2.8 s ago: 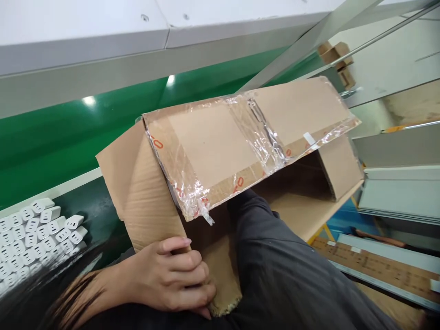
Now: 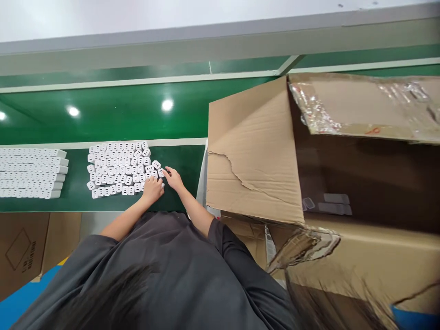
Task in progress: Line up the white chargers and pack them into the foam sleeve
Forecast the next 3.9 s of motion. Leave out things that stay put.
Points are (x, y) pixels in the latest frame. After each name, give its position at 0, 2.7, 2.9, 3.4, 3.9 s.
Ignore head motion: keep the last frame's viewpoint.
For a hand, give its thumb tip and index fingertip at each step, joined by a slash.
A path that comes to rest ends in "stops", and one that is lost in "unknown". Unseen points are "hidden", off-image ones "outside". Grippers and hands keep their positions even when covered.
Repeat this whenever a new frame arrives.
white charger: hidden hidden outside (235, 233) (166, 205)
white charger: hidden hidden outside (271, 230) (183, 194)
white charger: hidden hidden outside (237, 211) (166, 196)
left hand: (162, 189)/(160, 186) (325, 240)/(298, 205) (323, 237)/(316, 201) (230, 254)/(235, 196) (167, 208)/(166, 194)

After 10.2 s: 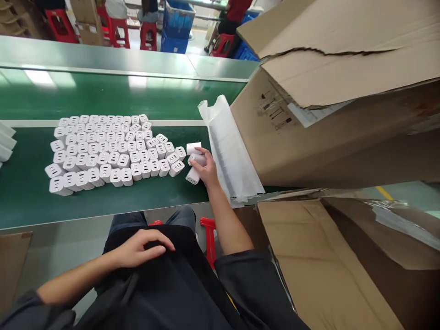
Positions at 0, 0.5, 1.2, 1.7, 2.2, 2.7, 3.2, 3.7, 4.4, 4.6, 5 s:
white charger: (193, 176) (193, 176) (191, 174) (155, 198) (154, 198) (154, 199) (153, 199) (152, 198) (150, 197) stops
white charger: (197, 159) (209, 164) (215, 183) (190, 191) (177, 196) (177, 196) (169, 192) (168, 189) (165, 188) stops
white charger: (194, 148) (210, 150) (220, 171) (194, 176) (181, 177) (179, 178) (188, 186) (185, 190) (177, 187) (178, 186) (175, 183)
left hand: (167, 251)/(175, 255) (179, 195)/(182, 189) (194, 173)/(199, 169) (158, 197)/(171, 183) (170, 204)/(172, 191) (173, 200)/(179, 192) (163, 194)/(172, 185) (172, 195)/(170, 184) (169, 198)/(169, 177) (168, 199)/(166, 173) (166, 198)/(164, 170)
right hand: (191, 161)/(194, 150) (203, 162)/(212, 152) (217, 184)/(228, 173) (194, 192)/(197, 180) (183, 196)/(185, 184) (185, 193)/(183, 180) (190, 195)/(192, 184) (183, 195)/(183, 185) (185, 185)/(179, 179) (171, 198)/(179, 179) (176, 194)/(175, 176)

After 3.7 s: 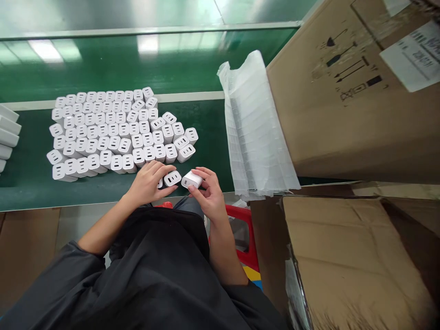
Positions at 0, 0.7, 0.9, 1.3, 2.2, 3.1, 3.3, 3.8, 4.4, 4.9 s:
white charger: (159, 182) (157, 181) (156, 182) (156, 183) (156, 185) (161, 183) (162, 185) (165, 192) (173, 186) (173, 183)
white charger: (172, 178) (168, 177) (168, 177) (167, 178) (168, 178) (169, 177) (168, 177) (165, 180) (163, 178) (161, 178)
white charger: (192, 181) (182, 177) (182, 177) (180, 173) (179, 177) (179, 173) (176, 172) (168, 170) (155, 170) (150, 178)
left hand: (176, 184)/(174, 172) (173, 188)/(173, 165) (172, 188)/(170, 160) (170, 188)/(168, 157) (168, 189)/(166, 156) (170, 188)/(168, 158) (173, 190)/(161, 157) (166, 200)/(156, 158) (174, 192)/(150, 163) (159, 196)/(134, 165)
right hand: (189, 185)/(191, 173) (192, 174)/(186, 166) (176, 187)/(186, 167) (181, 183)/(181, 163) (178, 187)/(185, 160) (169, 189)/(178, 170) (157, 195)/(177, 161) (164, 199)/(164, 159) (176, 194)/(175, 177) (169, 192)/(166, 174)

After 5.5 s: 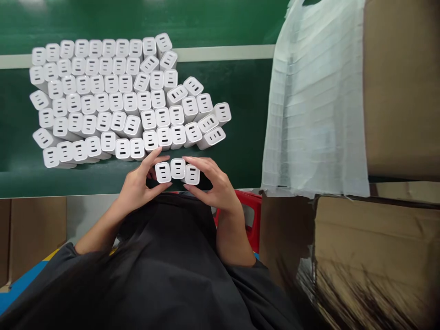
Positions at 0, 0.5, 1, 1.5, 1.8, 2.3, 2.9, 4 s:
white charger: (192, 174) (193, 174) (192, 175) (192, 175) (192, 175) (192, 175) (196, 175) (171, 169)
white charger: (178, 168) (178, 168) (178, 168) (212, 166) (279, 105) (279, 61) (302, 50) (299, 55)
white charger: hidden hidden hidden hidden hidden (203, 123) (203, 123) (204, 153)
white charger: hidden hidden hidden hidden hidden (209, 137) (209, 137) (217, 157)
white charger: hidden hidden hidden hidden hidden (219, 111) (219, 111) (221, 124)
left hand: (169, 183)/(161, 148) (168, 182)/(161, 148) (169, 183)/(159, 147) (166, 182)/(158, 148) (165, 179)/(157, 148) (164, 180)/(163, 158) (207, 188)/(213, 163) (177, 173)/(181, 165)
right hand: (186, 184)/(186, 159) (186, 183)/(186, 158) (177, 184)/(181, 153) (212, 183)/(245, 153) (273, 106)/(302, 84) (262, 64)/(302, 39) (288, 38)/(317, 4) (225, 155)/(197, 150)

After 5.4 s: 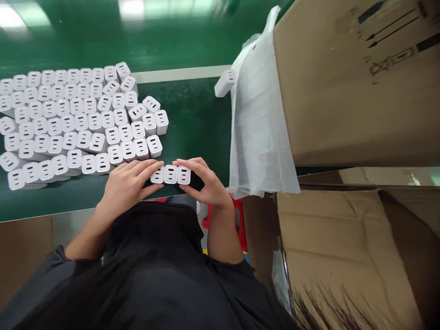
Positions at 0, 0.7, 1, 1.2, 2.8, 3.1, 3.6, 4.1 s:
white charger: (170, 174) (176, 167) (220, 113) (228, 111) (221, 97) (224, 97) (219, 86) (211, 76)
right hand: (181, 184)/(175, 160) (177, 180)/(184, 144) (213, 120)/(229, 91) (223, 109)/(243, 84) (222, 81)/(225, 69) (229, 86)/(220, 66) (219, 96)/(207, 74) (187, 169)/(176, 141)

